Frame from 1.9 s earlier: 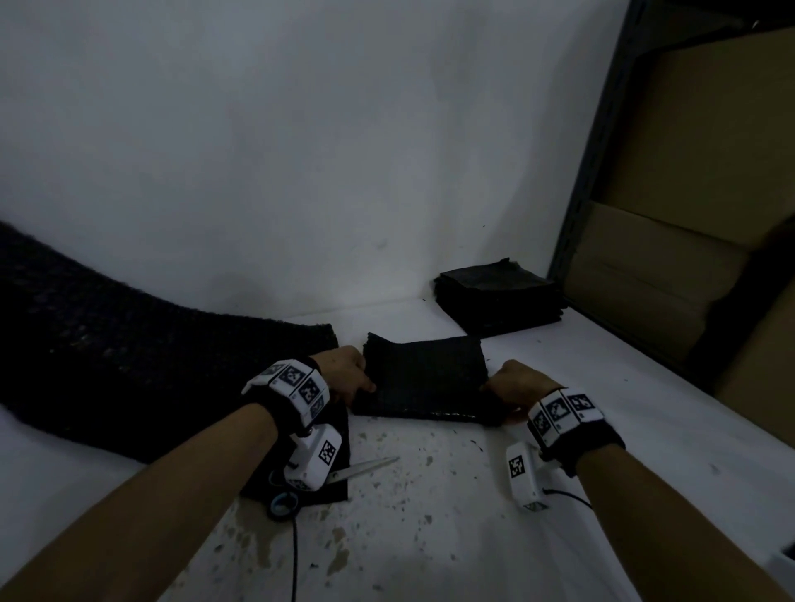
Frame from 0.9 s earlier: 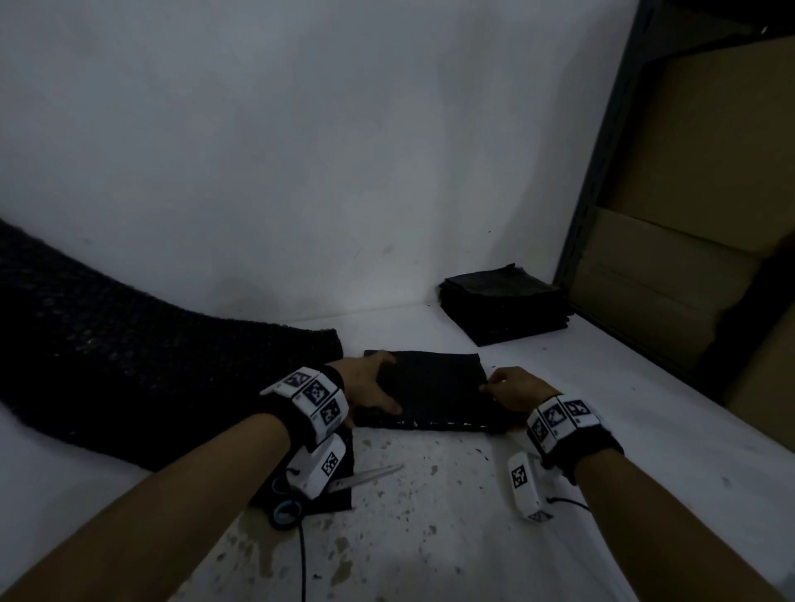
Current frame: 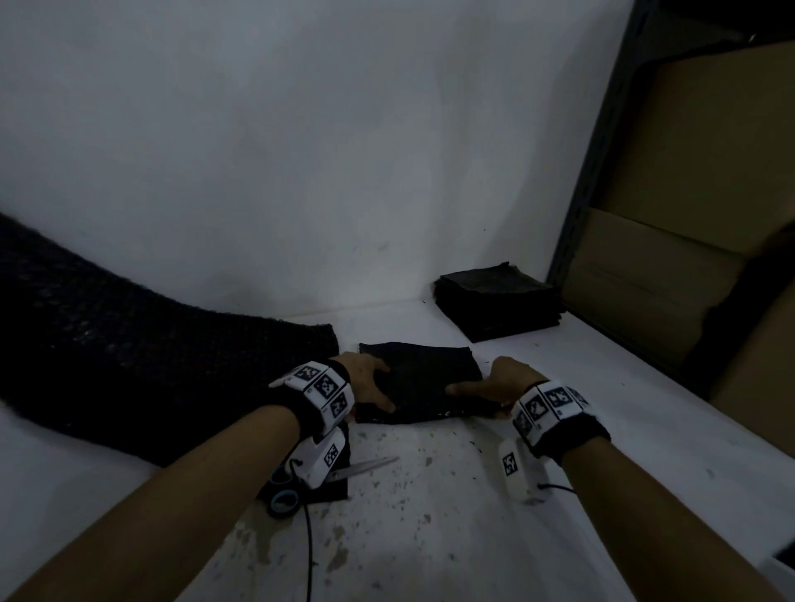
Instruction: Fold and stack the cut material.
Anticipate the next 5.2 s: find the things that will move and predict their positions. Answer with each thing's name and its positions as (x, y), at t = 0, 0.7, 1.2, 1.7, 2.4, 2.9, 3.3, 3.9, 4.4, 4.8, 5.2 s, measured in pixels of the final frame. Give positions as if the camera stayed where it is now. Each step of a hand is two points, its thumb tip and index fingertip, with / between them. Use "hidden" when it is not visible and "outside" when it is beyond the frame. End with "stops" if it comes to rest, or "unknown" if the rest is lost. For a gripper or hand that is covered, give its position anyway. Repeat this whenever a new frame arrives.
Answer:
black mesh piece: (420, 382) (422, 380) (431, 319) (478, 282) (496, 281) (495, 281) (486, 288) (484, 284) (482, 291) (483, 292) (477, 282)
left hand: (398, 410)/(388, 366) (375, 424)/(386, 373) (406, 318)/(398, 350) (454, 296)/(447, 273) (481, 291)/(451, 271) (494, 285)/(484, 275) (493, 302)/(476, 283) (492, 305)/(469, 281) (493, 305)/(469, 283) (493, 305)/(465, 282) (469, 291)/(448, 285)
right hand: (446, 390)/(487, 381) (474, 395)/(480, 391) (478, 297)/(463, 289) (534, 273)/(529, 272) (539, 286)/(539, 288) (499, 273)/(493, 271) (491, 289)/(492, 283) (486, 290)/(491, 272) (488, 284)/(494, 275) (484, 283)/(498, 275) (487, 278)/(491, 277)

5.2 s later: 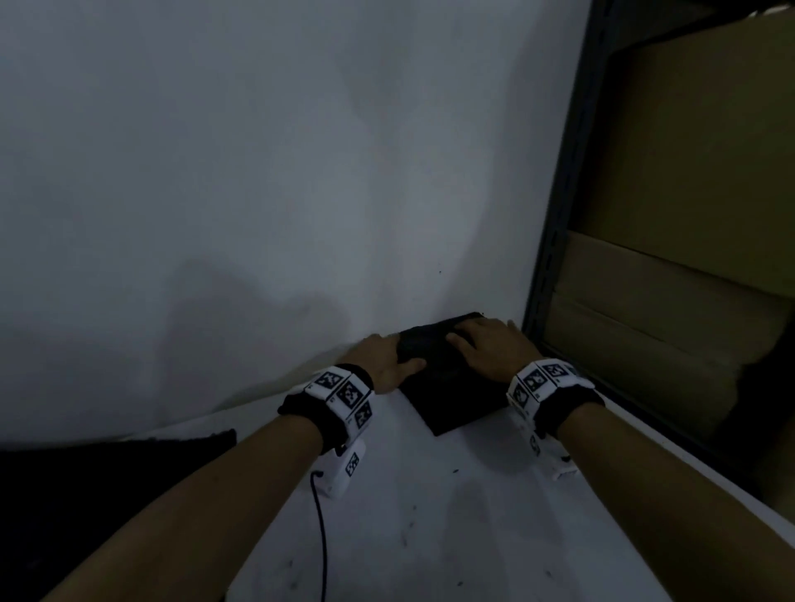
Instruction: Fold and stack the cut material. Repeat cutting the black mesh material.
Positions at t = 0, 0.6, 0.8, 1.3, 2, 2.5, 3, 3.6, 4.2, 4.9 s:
black mesh piece: (434, 349) (453, 344) stops
long black mesh roll: (75, 503) (75, 503) outside outside outside outside outside outside outside outside
scissors with blue and black handles: outside outside outside outside outside (304, 528) (312, 512) (353, 497) (388, 476) (334, 442)
left hand: (424, 363)/(398, 350) (148, 547)/(144, 541) outside outside/(144, 573) outside/(207, 527) outside/(219, 524) outside outside/(143, 530) outside/(216, 502) outside/(209, 502)
right hand: (448, 338)/(455, 332) outside outside outside/(212, 571) outside (237, 559)/(273, 569) (218, 597)/(282, 486) (269, 593)/(314, 473) (316, 537)/(346, 451) (274, 501)/(282, 497)

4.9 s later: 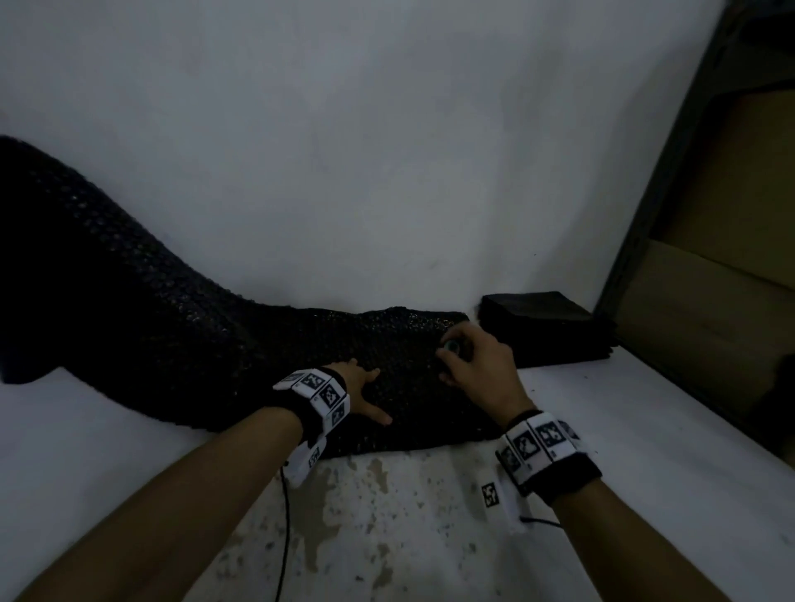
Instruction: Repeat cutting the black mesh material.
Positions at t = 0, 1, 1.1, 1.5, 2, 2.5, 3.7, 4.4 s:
scissors with blue and black handles: (456, 348) (436, 434) (437, 438) (454, 451) (454, 484) (444, 477) (440, 469) (442, 462)
left hand: (390, 417)/(377, 365) (406, 454)/(396, 411) (409, 452)/(399, 409) (412, 442)/(400, 413) (409, 455)/(399, 441) (406, 442)/(403, 444) (405, 432)/(403, 435) (408, 444)/(404, 443)
right hand: (440, 353)/(446, 351) (444, 414)/(448, 454) (454, 435)/(449, 459) (462, 475)/(454, 477) (462, 483)/(453, 522) (449, 468)/(439, 514) (448, 466)/(431, 492) (455, 486)/(438, 496)

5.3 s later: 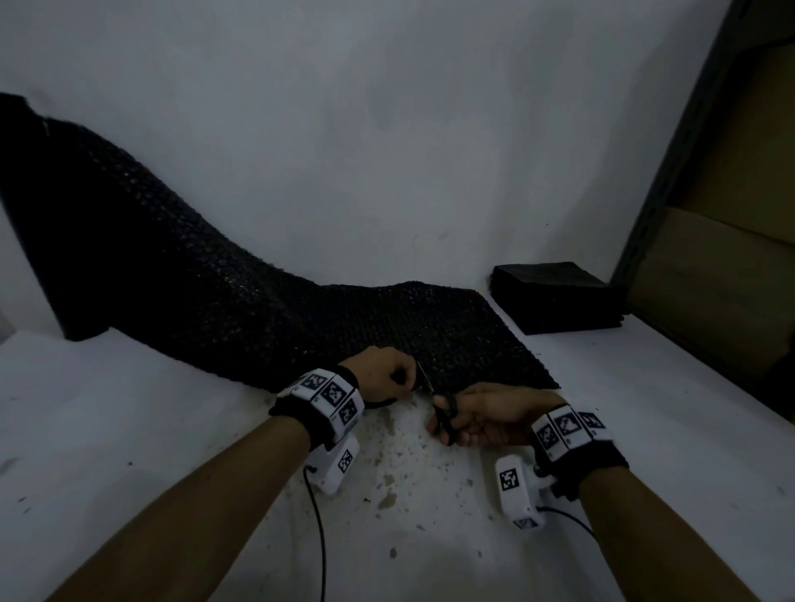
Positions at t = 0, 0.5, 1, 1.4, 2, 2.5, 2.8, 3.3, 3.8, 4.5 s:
scissors with blue and black handles: (436, 398) (439, 400) (429, 382) (432, 386) (421, 373) (428, 377) (425, 370) (417, 359) (419, 359) (414, 350)
left hand: (412, 391)/(408, 388) (412, 392)/(408, 390) (412, 391)/(408, 390) (412, 393)/(408, 392) (409, 388)/(408, 388) (409, 367)/(396, 342) (408, 389)/(396, 349) (403, 389)/(396, 355) (405, 378)/(393, 347) (394, 367)/(388, 329)
right hand: (432, 397)/(429, 426) (436, 394)/(432, 428) (427, 381)/(426, 415) (427, 390)/(429, 417) (419, 377)/(425, 405) (417, 384)/(429, 410) (420, 366)/(429, 401) (411, 355)/(424, 387) (412, 364)/(427, 387) (400, 348)/(415, 380)

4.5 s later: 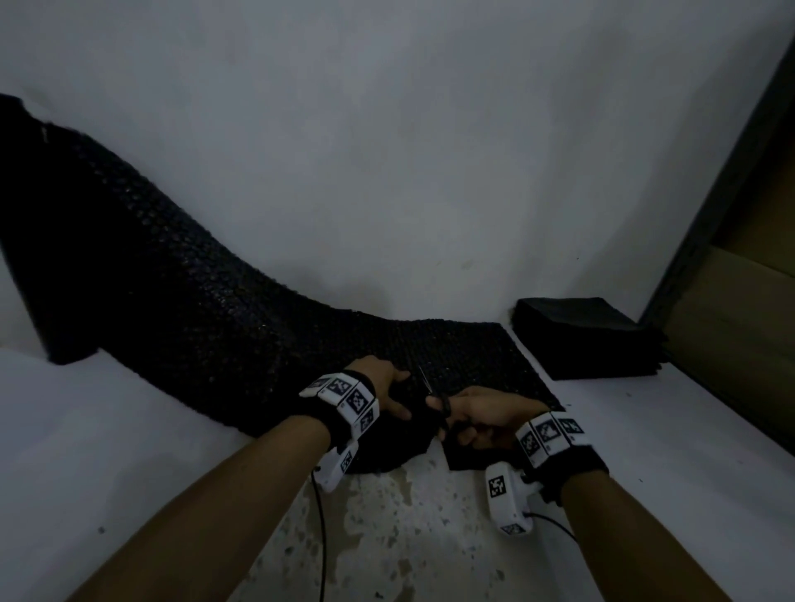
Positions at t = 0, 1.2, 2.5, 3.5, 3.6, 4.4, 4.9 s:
scissors with blue and black handles: (435, 400) (424, 375) (422, 364) (435, 357) (428, 360) (415, 350) (423, 351)
left hand: (410, 414)/(404, 368) (409, 421)/(404, 378) (407, 387)/(401, 350) (405, 383)/(398, 349) (404, 382)/(396, 347) (405, 387)/(399, 351) (406, 366)/(399, 325)
right hand: (420, 398)/(434, 433) (414, 376)/(428, 401) (411, 365)/(426, 394) (430, 349)/(434, 385) (424, 355)/(429, 389) (407, 344)/(413, 371) (414, 345)/(419, 374)

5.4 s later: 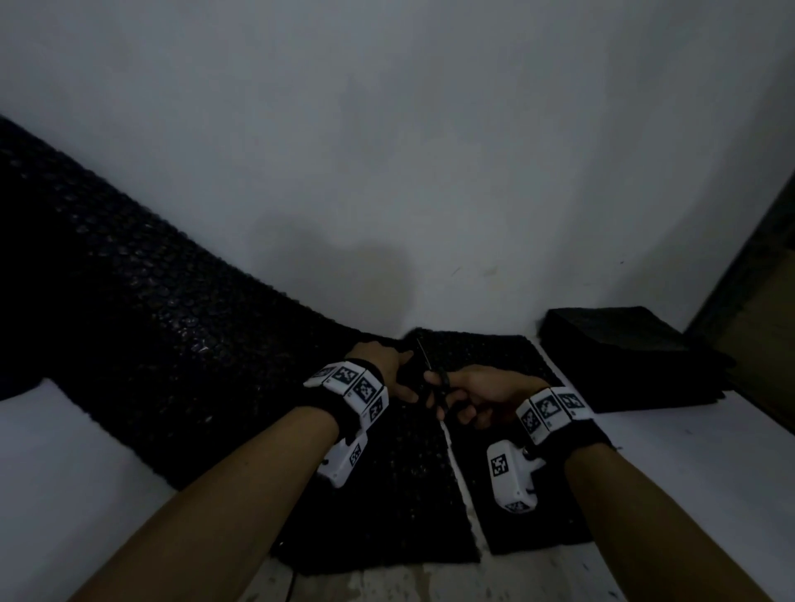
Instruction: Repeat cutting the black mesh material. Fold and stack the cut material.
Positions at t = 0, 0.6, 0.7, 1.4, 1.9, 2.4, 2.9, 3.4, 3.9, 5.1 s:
long black mesh roll: (199, 362) (193, 367) (192, 365) (191, 365) (191, 366) (192, 364) (190, 356) (160, 359) stops
scissors with blue and black handles: (435, 377) (435, 379) (434, 376) (430, 367) (434, 362) (436, 367) (452, 394) (428, 391) (396, 412) (383, 481)
black mesh piece: hidden (509, 431) (509, 431) (509, 431) (509, 431) (509, 431) (509, 431) (509, 431) (508, 420) (524, 425)
left hand: (419, 396)/(409, 348) (420, 396)/(411, 351) (420, 398)/(410, 354) (418, 395)/(412, 349) (417, 398)/(402, 362) (422, 400)/(402, 363) (417, 381)/(400, 360) (451, 372)/(444, 396) (410, 449)/(381, 412) (477, 459)/(459, 443)
right hand: (423, 372)/(430, 405) (423, 377)/(434, 406) (422, 374)/(433, 404) (421, 366)/(437, 391) (425, 358)/(427, 381) (428, 365)/(428, 386) (442, 404)/(464, 408) (423, 394)/(419, 400) (556, 536)/(533, 474) (618, 457)/(617, 454)

